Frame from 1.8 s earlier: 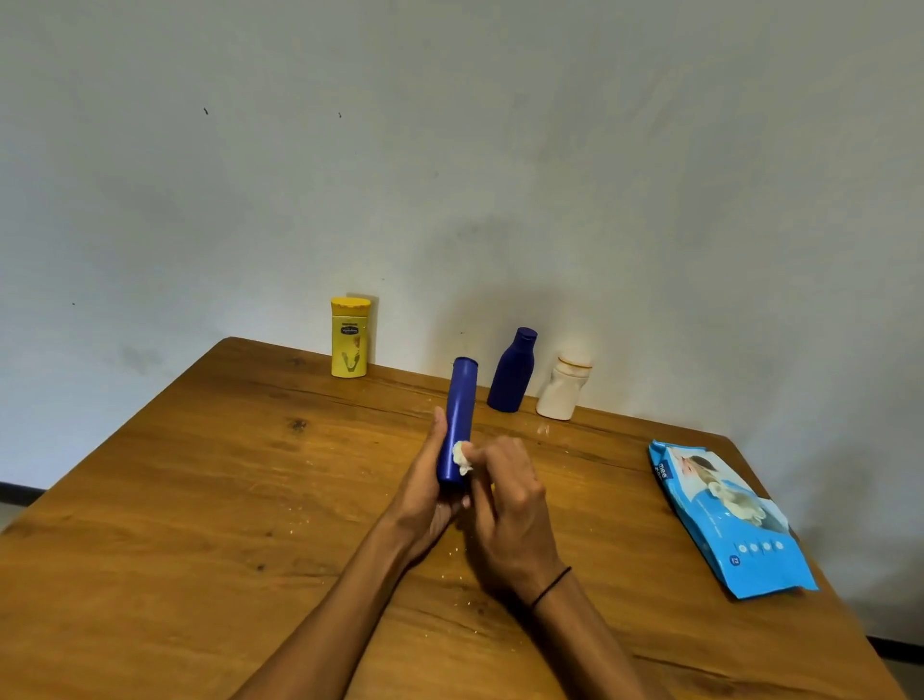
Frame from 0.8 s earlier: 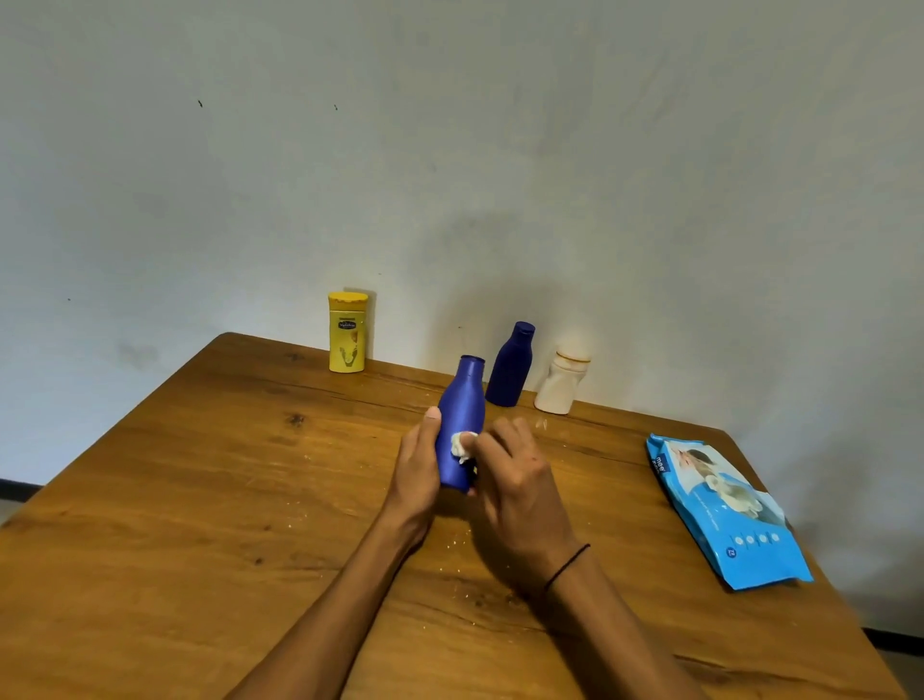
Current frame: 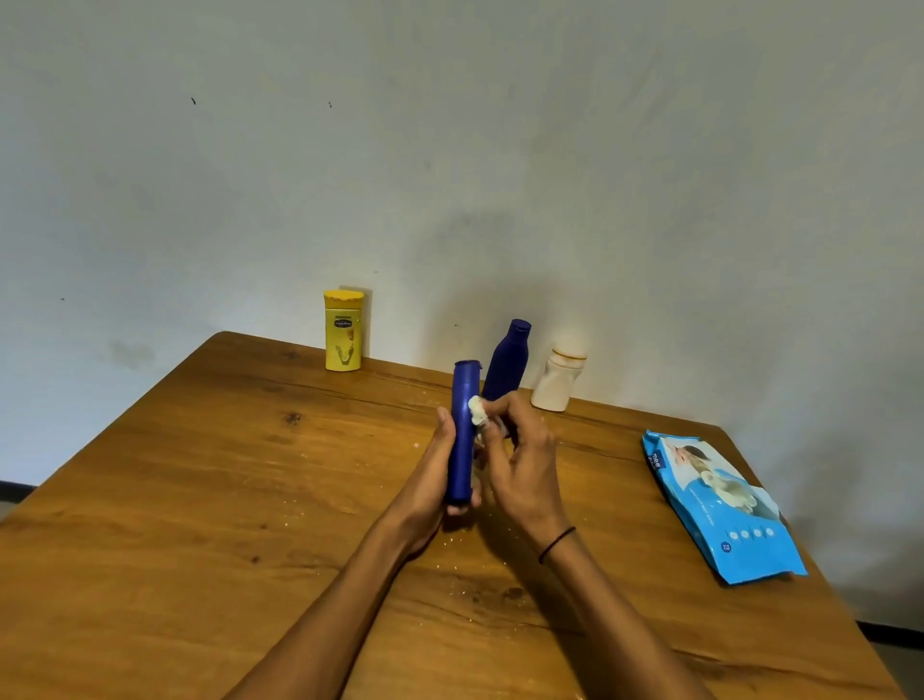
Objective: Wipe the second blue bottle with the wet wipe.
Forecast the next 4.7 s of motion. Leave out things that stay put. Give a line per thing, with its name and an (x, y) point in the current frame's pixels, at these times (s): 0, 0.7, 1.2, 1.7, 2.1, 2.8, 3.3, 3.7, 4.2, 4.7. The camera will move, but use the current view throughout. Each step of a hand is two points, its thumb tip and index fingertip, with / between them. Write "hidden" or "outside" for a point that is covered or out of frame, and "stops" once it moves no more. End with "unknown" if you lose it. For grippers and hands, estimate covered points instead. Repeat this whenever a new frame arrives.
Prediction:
dark blue plastic bottle: (462, 433) (473, 425) (453, 418) (450, 424) (452, 420) (478, 421) (470, 419) (455, 414) (440, 405) (440, 400)
crumpled white wet wipe: (478, 411) (467, 426) (469, 435) (459, 476) (466, 487) (475, 410) (484, 404) (484, 429) (457, 453) (489, 441)
left hand: (450, 411)/(488, 436) (461, 407)/(500, 424) (425, 400)/(465, 401) (428, 407)/(453, 424) (431, 402)/(447, 386) (468, 420)/(495, 422) (462, 418)/(480, 406) (448, 409)/(464, 413) (432, 408)/(444, 413) (440, 402)/(440, 387)
right hand: (485, 418)/(481, 413) (478, 441)/(479, 419) (476, 446)/(477, 436) (453, 508)/(457, 473) (461, 488)/(469, 476) (487, 416)/(486, 405) (497, 414)/(495, 409) (492, 435)/(488, 428) (478, 471)/(467, 463) (497, 443)/(494, 439)

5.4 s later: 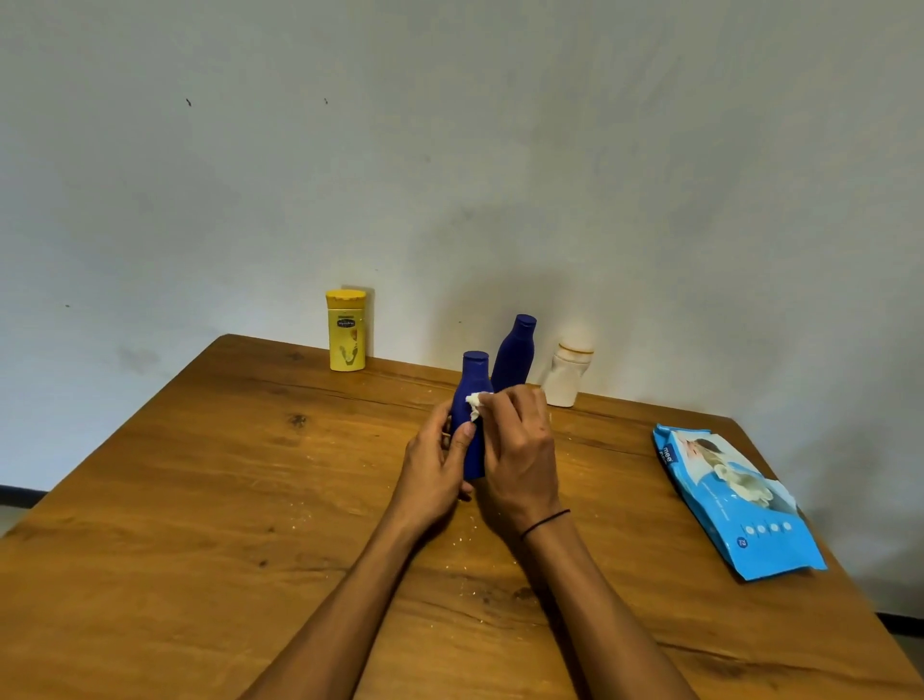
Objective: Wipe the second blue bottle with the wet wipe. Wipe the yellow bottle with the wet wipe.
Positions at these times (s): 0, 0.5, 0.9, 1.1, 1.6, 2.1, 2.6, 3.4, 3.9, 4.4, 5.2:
dark blue plastic bottle: (469, 414) (480, 417) (455, 403) (444, 382) (455, 347) stops
crumpled white wet wipe: (475, 404) (515, 383) (500, 414) (498, 414) (495, 414) (484, 412) (450, 412) (472, 405) (405, 440) (463, 398) (477, 392)
yellow lotion bottle: (346, 331) (346, 331) (346, 331) (346, 331) (346, 331) (346, 331) (346, 331) (402, 384) (410, 409) (443, 435) (450, 438)
left hand: (470, 421)/(468, 398) (477, 424)/(474, 403) (453, 412)/(450, 394) (435, 391)/(432, 371) (442, 363)/(438, 337) (420, 373)/(404, 355) (383, 347)/(310, 336) (425, 408)/(405, 384) (368, 394)/(420, 400) (411, 414)/(446, 431) (427, 418)/(459, 425)
right hand: (482, 416)/(484, 402) (523, 383)/(526, 379) (507, 417)/(513, 409) (508, 415)/(512, 408) (503, 415)/(509, 407) (492, 412)/(497, 406) (457, 413)/(462, 406) (479, 407)/(484, 398) (418, 451)/(420, 442) (474, 414)/(474, 404) (488, 403)/(488, 385)

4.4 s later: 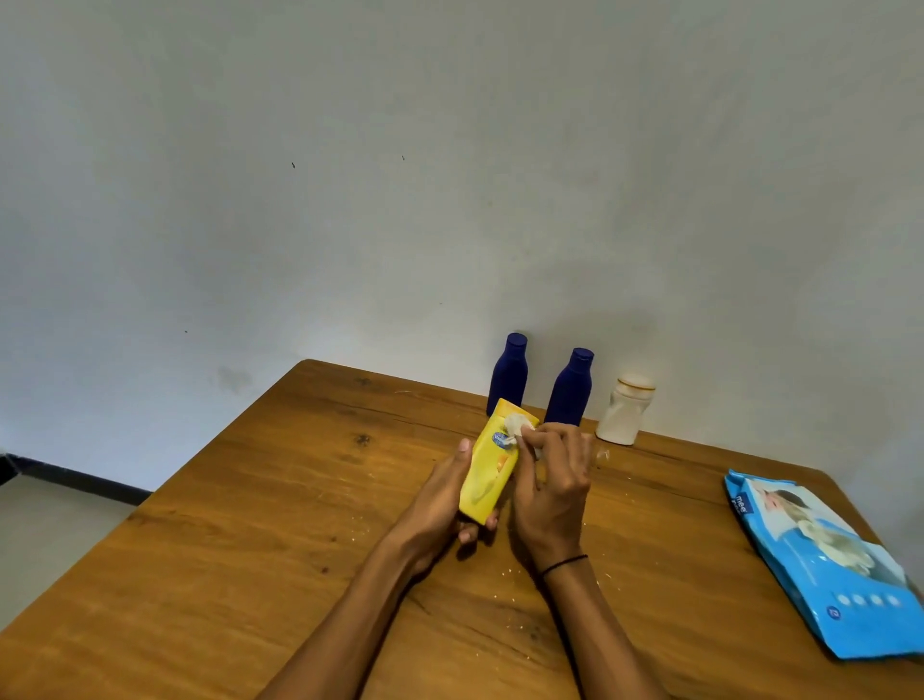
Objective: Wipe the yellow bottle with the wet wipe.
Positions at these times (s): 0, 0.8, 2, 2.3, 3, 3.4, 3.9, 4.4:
crumpled white wet wipe: (517, 427) (531, 421) (512, 438) (509, 436) (522, 421) (454, 467) (471, 444) (473, 443)
yellow lotion bottle: (495, 460) (502, 464) (504, 456) (500, 452) (498, 453) (498, 433) (494, 443) (489, 440)
left hand: (466, 439)/(500, 459) (481, 444)/(512, 454) (510, 465)/(504, 434) (474, 442)/(508, 439) (465, 437)/(503, 446) (455, 437)/(500, 451) (460, 438)/(511, 450) (458, 438)/(501, 454)
right hand: (527, 444)/(527, 434) (541, 433)/(542, 415) (523, 448)/(524, 427) (518, 452)/(519, 431) (530, 430)/(533, 420) (460, 473)/(461, 470) (478, 454)/(480, 447) (480, 453)/(481, 448)

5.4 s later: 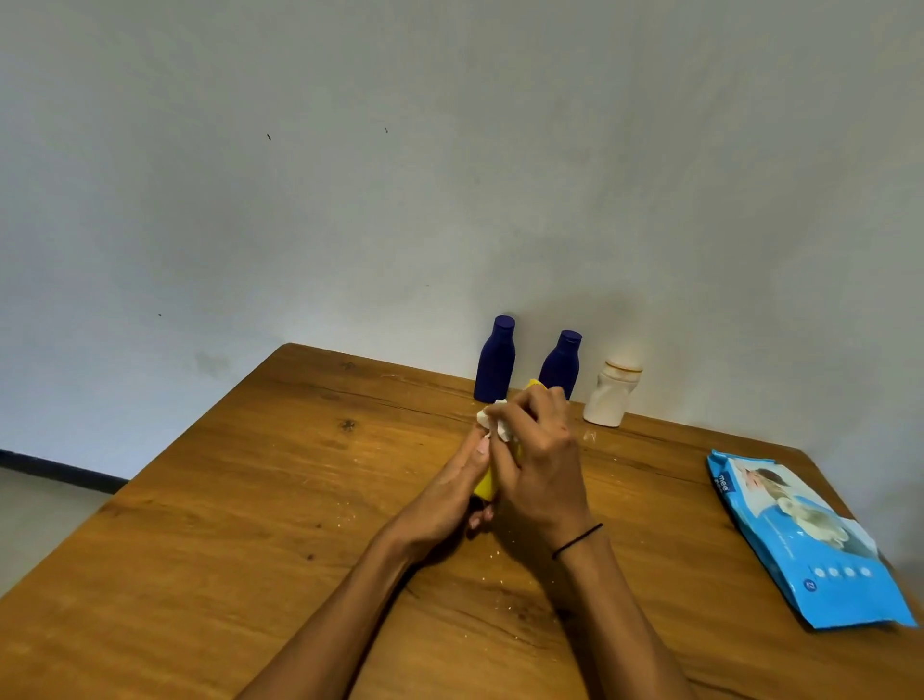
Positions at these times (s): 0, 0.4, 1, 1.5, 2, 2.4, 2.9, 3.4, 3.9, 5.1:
crumpled white wet wipe: (492, 419) (500, 402) (467, 422) (511, 393) (512, 397) (487, 416) (539, 379) (460, 434) (468, 434) (456, 441)
yellow lotion bottle: (502, 442) (499, 439) (486, 419) (498, 439) (496, 435) (486, 422) (501, 438) (460, 418) (451, 406) (453, 398)
left hand: (491, 435)/(507, 418) (479, 432)/(506, 422) (454, 420)/(497, 438) (477, 428)/(511, 431) (472, 425)/(505, 425) (463, 422)/(486, 420) (482, 435)/(505, 430) (435, 418)/(464, 433) (442, 412)/(455, 415) (436, 414)/(472, 420)
right hand: (499, 423)/(497, 412) (512, 411)/(512, 399) (479, 443)/(481, 416) (522, 414)/(523, 393) (528, 416)/(526, 396) (508, 428)/(500, 416) (549, 395)/(552, 388) (475, 439)/(469, 435) (478, 435)/(474, 430) (453, 457)/(461, 449)

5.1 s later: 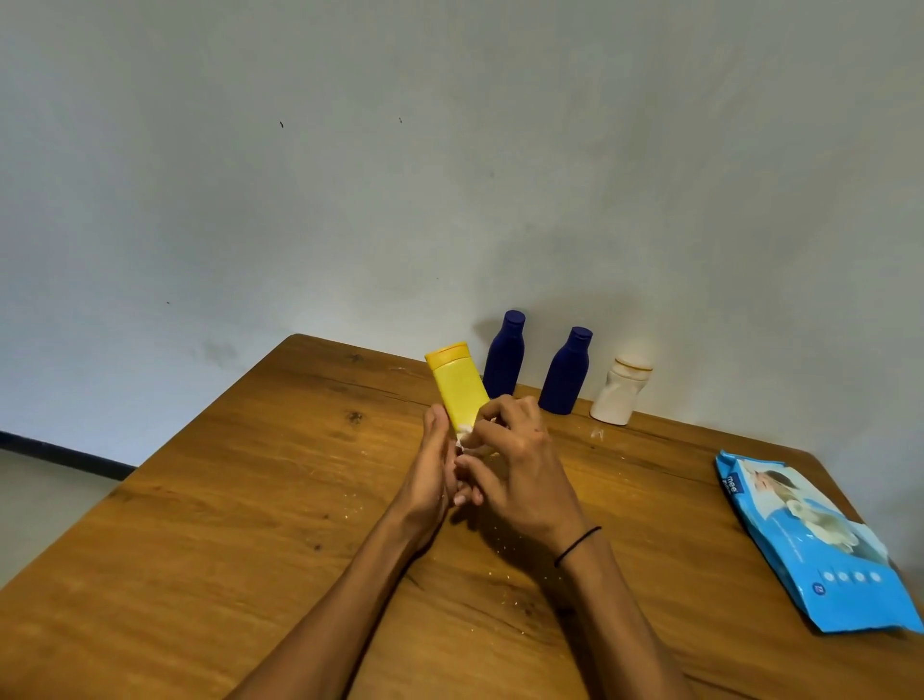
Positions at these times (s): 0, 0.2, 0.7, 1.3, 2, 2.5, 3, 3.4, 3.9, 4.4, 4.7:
crumpled white wet wipe: (465, 436) (492, 430) (514, 403) (489, 409) (497, 414) (496, 412) (507, 410) (546, 405) (478, 407) (547, 399) (471, 424)
yellow lotion bottle: (462, 393) (473, 394) (482, 414) (473, 415) (509, 423) (510, 427) (510, 429) (516, 429) (511, 413) (508, 421) (498, 408)
left hand: (445, 407)/(481, 415) (441, 408)/(481, 414) (456, 405)/(449, 394) (463, 414)/(448, 407) (483, 419)/(473, 403) (490, 430)/(490, 424) (495, 429)/(491, 423) (491, 432)/(489, 427) (475, 415)/(481, 402) (478, 420)/(483, 401) (459, 409)/(468, 397)
right hand: (461, 452)/(469, 444) (473, 443)/(481, 421) (525, 419)/(521, 409) (487, 458)/(488, 409) (503, 438)/(507, 411) (500, 422)/(502, 406) (512, 413)/(512, 404) (553, 409)/(552, 398) (485, 432)/(483, 409) (543, 415)/(550, 399) (479, 452)/(481, 418)

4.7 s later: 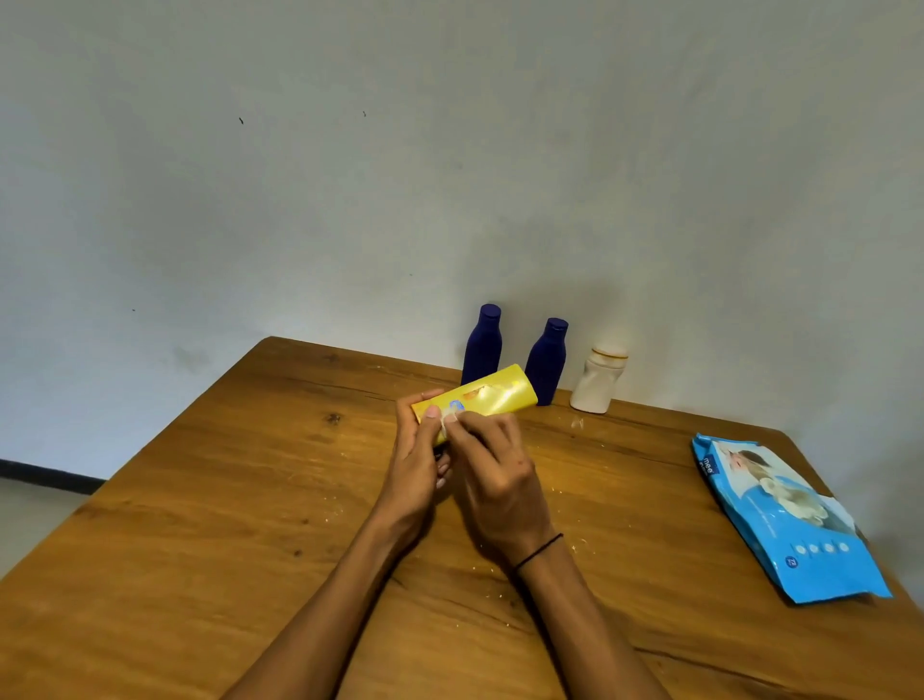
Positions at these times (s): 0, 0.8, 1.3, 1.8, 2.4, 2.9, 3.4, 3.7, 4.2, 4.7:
crumpled white wet wipe: (449, 420) (535, 401) (548, 400) (566, 409) (491, 407) (545, 396) (519, 398) (505, 410) (509, 396) (470, 404)
yellow lotion bottle: (476, 403) (481, 415) (496, 407) (514, 423) (497, 421) (506, 429) (496, 418) (490, 425) (487, 425) (498, 420)
left hand: (436, 405)/(445, 393) (448, 414)/(460, 408) (479, 431)/(472, 403) (489, 470)/(487, 405) (468, 423)/(472, 425) (473, 427)/(478, 421) (459, 418)/(469, 417) (459, 422)/(467, 423) (457, 421)/(462, 419) (462, 422)/(466, 413)
right hand: (458, 448)/(459, 414) (532, 398)/(538, 396) (537, 397)/(555, 391) (559, 405)/(567, 401) (495, 407)/(496, 382) (549, 398)/(554, 393) (526, 396)/(527, 384) (519, 397)/(520, 381) (503, 411)/(513, 389) (478, 426)/(475, 404)

